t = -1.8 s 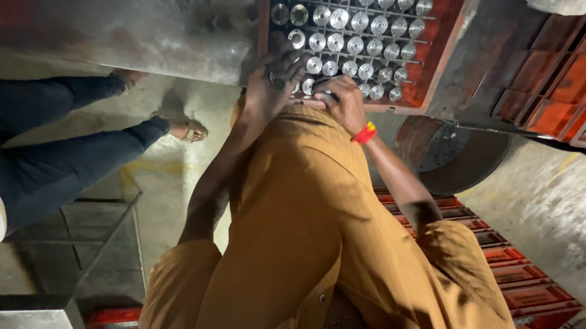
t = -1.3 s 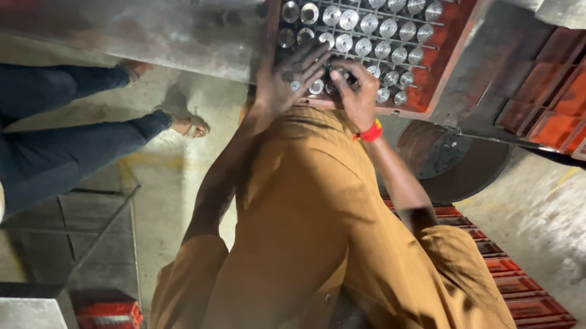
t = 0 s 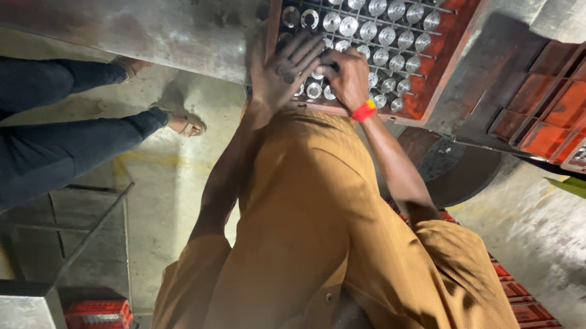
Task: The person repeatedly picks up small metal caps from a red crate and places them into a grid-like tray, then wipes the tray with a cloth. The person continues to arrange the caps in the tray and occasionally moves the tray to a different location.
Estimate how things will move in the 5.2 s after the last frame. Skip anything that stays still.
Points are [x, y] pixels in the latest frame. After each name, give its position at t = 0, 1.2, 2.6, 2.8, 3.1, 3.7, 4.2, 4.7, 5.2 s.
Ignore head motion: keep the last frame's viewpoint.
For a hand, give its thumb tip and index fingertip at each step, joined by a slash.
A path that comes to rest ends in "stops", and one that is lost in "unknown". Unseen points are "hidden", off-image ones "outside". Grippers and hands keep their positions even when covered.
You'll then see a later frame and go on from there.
red crate of metal cylinders: [368, 38] [368, 38] [363, 34] [361, 30] [357, 34] [359, 35] [360, 34] [354, 34] [368, 28]
handful of small dark caps: hidden hidden hidden hidden hidden outside outside outside [324, 41]
left hand: [253, 41]/[307, 31] [268, 24]/[314, 11] outside/[261, 8] [274, 0]/[256, 11] [269, 3]/[251, 11] outside/[252, 4] outside/[264, 2] outside [320, 25]/[335, 14]
right hand: [314, 69]/[323, 61] [319, 58]/[321, 45] unknown

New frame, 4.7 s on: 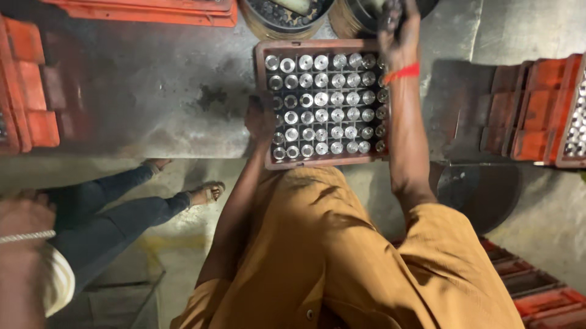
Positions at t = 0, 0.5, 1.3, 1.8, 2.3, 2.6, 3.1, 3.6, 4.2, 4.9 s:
handful of small dark caps: [326, 71] [309, 112] [280, 120] [286, 112] [287, 109] [277, 117] [287, 114] [294, 116] [292, 114] [311, 115]
left hand: [269, 83]/[261, 92] [303, 102]/[313, 92] [261, 103]/[276, 83] [263, 88]/[283, 73] [268, 100]/[277, 86] [258, 103]/[273, 84] [269, 100]/[286, 83] [280, 99]/[296, 85] [275, 99]/[291, 83] [297, 94]/[318, 79]

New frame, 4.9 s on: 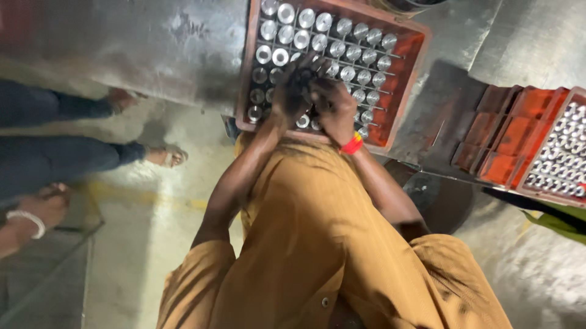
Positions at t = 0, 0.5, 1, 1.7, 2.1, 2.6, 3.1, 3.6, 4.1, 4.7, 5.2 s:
handful of small dark caps: [299, 84] [280, 75] [295, 89] [279, 98] [291, 102] [283, 93] [294, 96] [278, 91] [291, 81] [280, 86] [290, 98]
left hand: [289, 56]/[315, 45] [264, 53]/[288, 39] [290, 59]/[314, 53] [281, 72]/[295, 67] [303, 82]/[307, 83] [284, 66]/[289, 76] [291, 62]/[304, 90] [281, 62]/[289, 65] [296, 60]/[301, 68] [278, 58]/[287, 67] [296, 83]/[299, 89]
right hand: [314, 94]/[315, 82] [305, 105]/[309, 97] [312, 92]/[312, 81] [312, 84]/[315, 79] [310, 91]/[313, 80] [317, 62]/[319, 55] [318, 72]/[321, 70] [318, 45]/[321, 39] [306, 70]/[306, 60] [324, 22]/[327, 20] [320, 102]/[323, 96]

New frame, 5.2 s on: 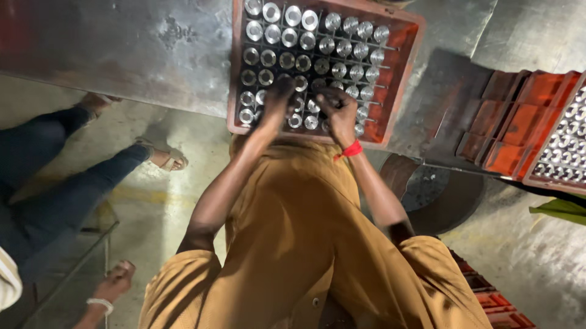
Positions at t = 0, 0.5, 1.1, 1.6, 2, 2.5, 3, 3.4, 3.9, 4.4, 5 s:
handful of small dark caps: [287, 96] [278, 103] [286, 103] [285, 102] [294, 114] [280, 104] [292, 105] [283, 98] [289, 90] [284, 78] hidden
left hand: [291, 80]/[295, 85] [277, 81]/[283, 90] [295, 87]/[296, 97] [281, 82]/[290, 85] [308, 99]/[311, 96] [281, 84]/[287, 86] [300, 89]/[304, 87] [285, 78]/[291, 77] [282, 67]/[301, 67] [252, 57]/[290, 49] [237, 68]/[273, 51]
right hand: [316, 98]/[319, 92] [313, 124]/[313, 119] [311, 116]/[315, 102] [319, 105]/[320, 99] [315, 109]/[316, 94] [320, 87]/[323, 80] [312, 96]/[313, 88] [321, 60]/[328, 55] [330, 62]/[335, 52] [323, 48]/[326, 39] [333, 26]/[338, 20]

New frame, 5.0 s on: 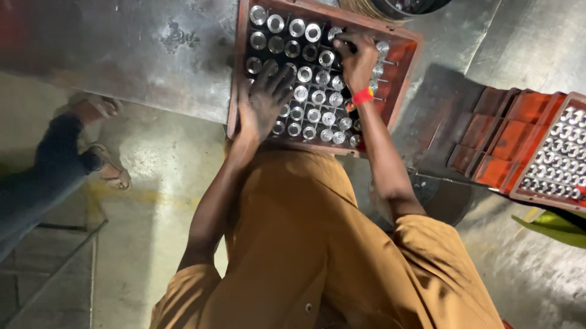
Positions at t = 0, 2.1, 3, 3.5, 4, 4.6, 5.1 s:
left hand: [238, 75]/[274, 58] [243, 73]/[227, 49] [305, 95]/[315, 97] [295, 98]/[299, 99] [316, 110]/[317, 105] [302, 96]/[304, 101] [291, 92]/[297, 96]

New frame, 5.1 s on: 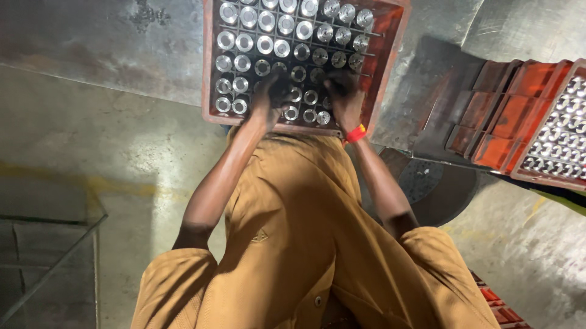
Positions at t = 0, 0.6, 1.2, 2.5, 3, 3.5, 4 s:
handful of small dark caps: [278, 93] [295, 96] [278, 95] [280, 109] [272, 90] [290, 92] [276, 88]
left hand: [276, 74]/[283, 79] [304, 75]/[309, 75] [280, 75]/[289, 80] [292, 91]/[305, 80] [266, 67]/[272, 71] [298, 73]/[302, 80] [274, 70]/[283, 72]
right hand: [326, 83]/[330, 76] [308, 89]/[309, 85] [326, 53]/[330, 46] [299, 95]/[299, 90] [328, 34]/[331, 29] [309, 72]/[311, 60] outside

